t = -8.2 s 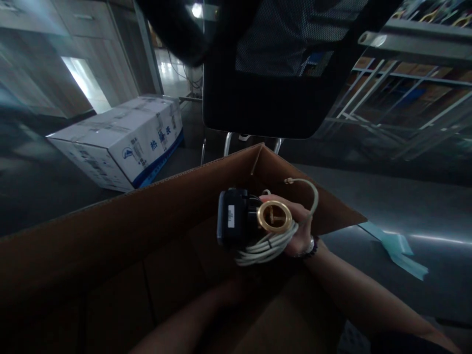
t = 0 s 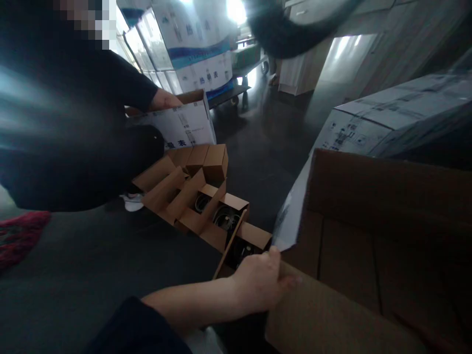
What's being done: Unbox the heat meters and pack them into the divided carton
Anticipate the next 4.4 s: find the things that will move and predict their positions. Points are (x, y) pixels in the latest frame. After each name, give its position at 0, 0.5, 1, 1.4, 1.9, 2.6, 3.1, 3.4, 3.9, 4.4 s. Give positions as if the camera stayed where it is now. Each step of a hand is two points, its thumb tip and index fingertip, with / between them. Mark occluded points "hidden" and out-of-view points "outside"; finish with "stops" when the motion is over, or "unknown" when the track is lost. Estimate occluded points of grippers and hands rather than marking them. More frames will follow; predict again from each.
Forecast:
small brown cardboard box: (248, 245) (233, 258) (233, 264) (235, 272) (224, 264) (233, 276) (238, 271) (238, 258) (243, 276) (249, 280)
blue heat meter with brass pipe and coiled cable: (245, 252) (245, 252) (237, 261) (229, 281) (250, 274) (270, 262) (224, 290) (228, 283) (238, 276) (243, 275)
left hand: (291, 281)/(274, 267) (243, 226)/(241, 208) (200, 241)/(212, 240) (207, 288)/(210, 260) (200, 277)/(207, 253) (204, 274)/(209, 252) (204, 273)/(211, 255) (202, 271)/(209, 253) (208, 273)/(213, 254) (228, 269)/(227, 257)

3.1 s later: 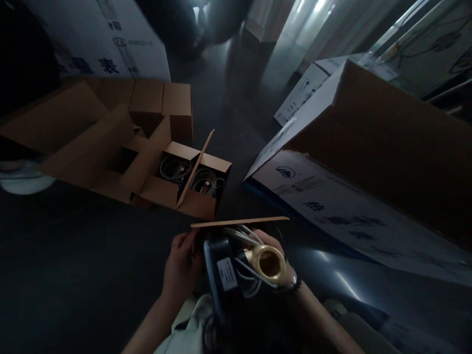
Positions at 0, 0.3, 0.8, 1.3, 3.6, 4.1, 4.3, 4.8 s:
small brown cardboard box: (230, 236) (228, 224) (237, 240) (241, 241) hidden hidden hidden (315, 140)
blue heat meter with brass pipe and coiled cable: (240, 265) (226, 253) (226, 239) (240, 239) hidden hidden hidden hidden
left hand: (195, 252)/(199, 229) (194, 251)/(197, 228) (201, 251)/(202, 229) (216, 237)/(214, 225) unknown
right hand: (247, 259)/(250, 254) (240, 250)/(235, 246) (236, 246)/(229, 237) (263, 236)/(252, 233) unknown

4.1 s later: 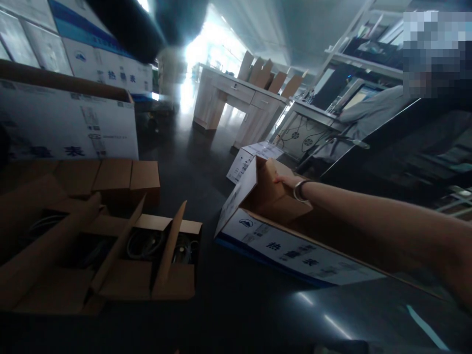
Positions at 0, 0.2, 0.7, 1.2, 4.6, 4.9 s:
small brown cardboard box: (179, 256) (179, 256) (180, 256) (193, 306) (211, 296) (217, 300)
blue heat meter with brass pipe and coiled cable: (184, 251) (184, 251) (184, 251) (184, 251) (216, 287) (216, 295)

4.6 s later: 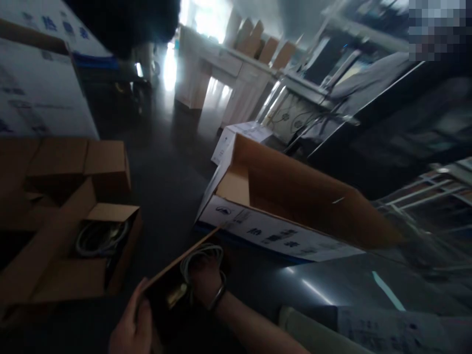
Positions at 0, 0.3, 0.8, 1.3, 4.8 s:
small brown cardboard box: (184, 290) (185, 292) (199, 289) (189, 294) (250, 242)
blue heat meter with brass pipe and coiled cable: (190, 279) (184, 290) hidden hidden hidden
left hand: (146, 297)/(146, 280) (142, 302)/(145, 286) (163, 307)/(159, 293) outside/(172, 333) (89, 279)/(91, 262)
right hand: (190, 279)/(187, 275) (202, 294)/(194, 282) (212, 261)/(207, 248) (227, 315)/(192, 273) outside

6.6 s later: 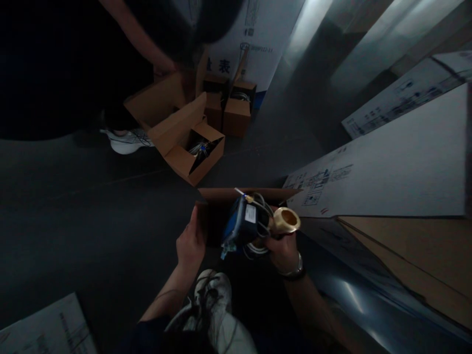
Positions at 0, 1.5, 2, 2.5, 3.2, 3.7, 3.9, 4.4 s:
small brown cardboard box: (220, 214) (220, 221) (227, 222) (235, 222) (244, 218) (239, 217) (236, 224) (231, 214)
blue heat meter with brass pipe and coiled cable: (257, 224) hidden hidden (245, 218) (248, 219) hidden hidden hidden
left hand: (197, 224)/(193, 209) (194, 233)/(187, 216) unknown

